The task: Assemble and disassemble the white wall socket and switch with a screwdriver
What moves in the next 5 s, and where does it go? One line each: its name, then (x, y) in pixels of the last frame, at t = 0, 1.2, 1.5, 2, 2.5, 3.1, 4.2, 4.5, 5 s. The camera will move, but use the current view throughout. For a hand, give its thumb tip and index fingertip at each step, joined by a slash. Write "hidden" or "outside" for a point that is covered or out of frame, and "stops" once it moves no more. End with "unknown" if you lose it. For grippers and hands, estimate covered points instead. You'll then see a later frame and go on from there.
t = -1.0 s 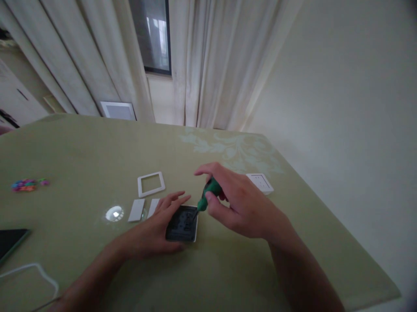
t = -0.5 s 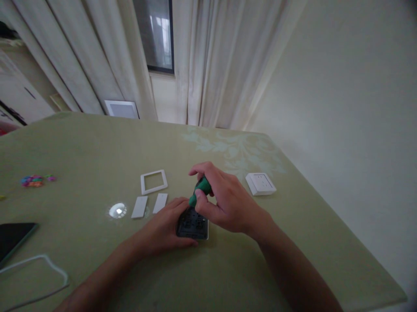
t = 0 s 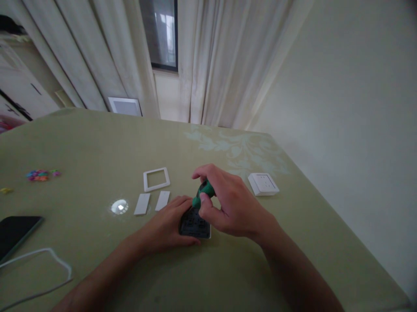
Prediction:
green-handled screwdriver: (201, 196) (206, 198) (203, 202) (207, 201) (208, 198) (210, 198) (204, 201) (203, 199) (200, 199)
black switch mechanism plate: (195, 224) (202, 230) (203, 231) (203, 230) (202, 230) (202, 230) (201, 230) (202, 232) (203, 233)
white open back box: (208, 231) (216, 236) (218, 237) (217, 236) (217, 238) (217, 238) (206, 243) (202, 244) (203, 246)
left hand: (197, 239)/(201, 210) (203, 246)/(207, 218) (203, 244)/(209, 217) (204, 246)/(207, 220) (203, 247)/(208, 217) (203, 246)/(208, 216) (206, 248)/(206, 216) (193, 213)/(193, 224) (201, 226)/(197, 213)
right hand: (201, 195)/(192, 181) (200, 191)/(202, 189) (196, 201)/(195, 198) (197, 196)/(206, 200) (196, 193)/(205, 189) (198, 192)/(205, 193) (196, 210)/(190, 197) (190, 201)/(188, 194) (186, 206)/(189, 193)

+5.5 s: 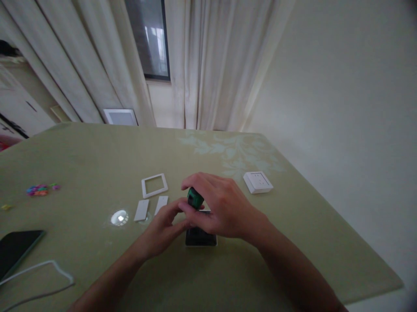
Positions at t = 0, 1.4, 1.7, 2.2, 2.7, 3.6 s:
green-handled screwdriver: (195, 199) (213, 191) (211, 191) (213, 195) (216, 197) (214, 217)
white open back box: (201, 245) (211, 232) (209, 231) (210, 233) (209, 233) hidden
left hand: (196, 217)/(189, 220) (193, 250)/(204, 215) (192, 248)/(203, 211) (194, 247)/(202, 215) stops
right hand: (183, 206)/(183, 193) (200, 191)/(203, 186) (197, 195)/(199, 187) (200, 194)/(208, 196) (208, 194)/(208, 194) (213, 194)/(201, 188)

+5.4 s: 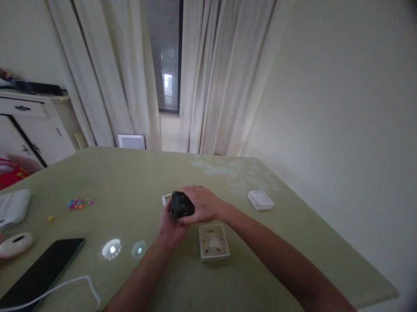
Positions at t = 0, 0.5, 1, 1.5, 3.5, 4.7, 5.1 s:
green-handled screwdriver: hidden hidden hidden (223, 206) (220, 210) (185, 203) (255, 185)
black switch mechanism plate: (182, 205) (174, 208) (186, 194) (230, 209) (147, 204) (158, 202) (158, 202)
white open back box: (214, 241) (214, 241) (214, 241) (214, 241) (214, 241) (181, 225) (181, 219)
right hand: (180, 224)/(174, 194) (177, 223)/(169, 200) (182, 215)/(182, 185) (223, 216)/(227, 195) (221, 213)/(223, 212) (183, 208)/(187, 210) (249, 187)/(251, 184)

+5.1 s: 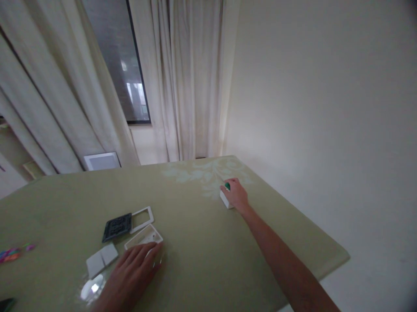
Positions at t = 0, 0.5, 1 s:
green-handled screwdriver: (225, 184) (210, 205) (217, 200)
white open back box: (144, 240) (132, 244) (132, 244)
white wall socket: (228, 198) (205, 218) (192, 241)
left hand: (148, 264)/(160, 246) (159, 262)/(162, 238) (190, 252)/(195, 228)
right hand: (220, 188)/(222, 184) (206, 210)/(210, 205) (209, 202)/(209, 208)

